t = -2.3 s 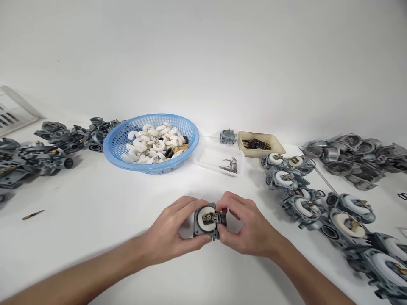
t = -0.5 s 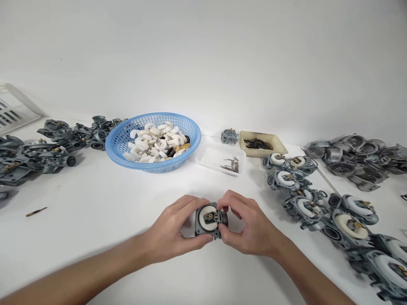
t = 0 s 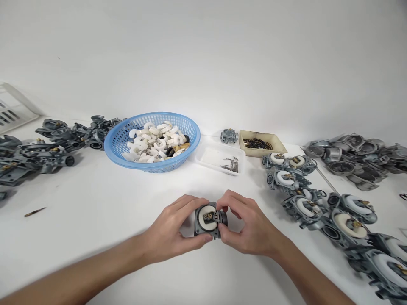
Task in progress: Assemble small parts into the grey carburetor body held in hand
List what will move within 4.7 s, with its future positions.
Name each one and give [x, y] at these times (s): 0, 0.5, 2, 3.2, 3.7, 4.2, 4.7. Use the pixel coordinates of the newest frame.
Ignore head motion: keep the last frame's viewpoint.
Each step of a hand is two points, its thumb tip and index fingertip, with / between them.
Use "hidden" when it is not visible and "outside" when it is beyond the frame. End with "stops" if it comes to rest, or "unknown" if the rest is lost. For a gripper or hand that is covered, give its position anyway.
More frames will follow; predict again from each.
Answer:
left hand: [208, 235]/[211, 205] [208, 235]/[212, 205] [206, 229]/[211, 206] [207, 225]/[210, 206] [206, 225]/[210, 206] [206, 227]/[210, 206] [207, 229]/[211, 205]

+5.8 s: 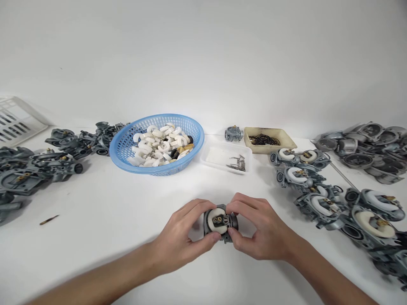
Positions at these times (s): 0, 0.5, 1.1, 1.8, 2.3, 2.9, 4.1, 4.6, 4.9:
right hand: [234, 226]/[228, 220] [229, 231]/[220, 213] [237, 228]/[231, 220] [237, 227]/[230, 220] [236, 225]/[230, 221] [235, 226]/[229, 220] [237, 225]/[229, 220] [237, 226]/[229, 219] [229, 231]/[220, 212]

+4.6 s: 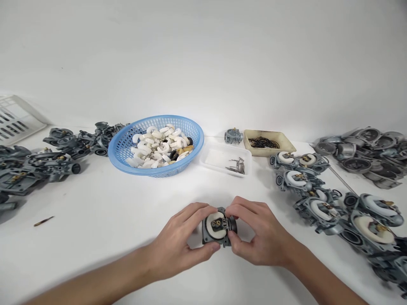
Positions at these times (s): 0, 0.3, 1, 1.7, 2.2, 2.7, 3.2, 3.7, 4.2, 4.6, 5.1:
right hand: [236, 230]/[227, 223] [228, 235]/[218, 215] [236, 233]/[227, 222] stops

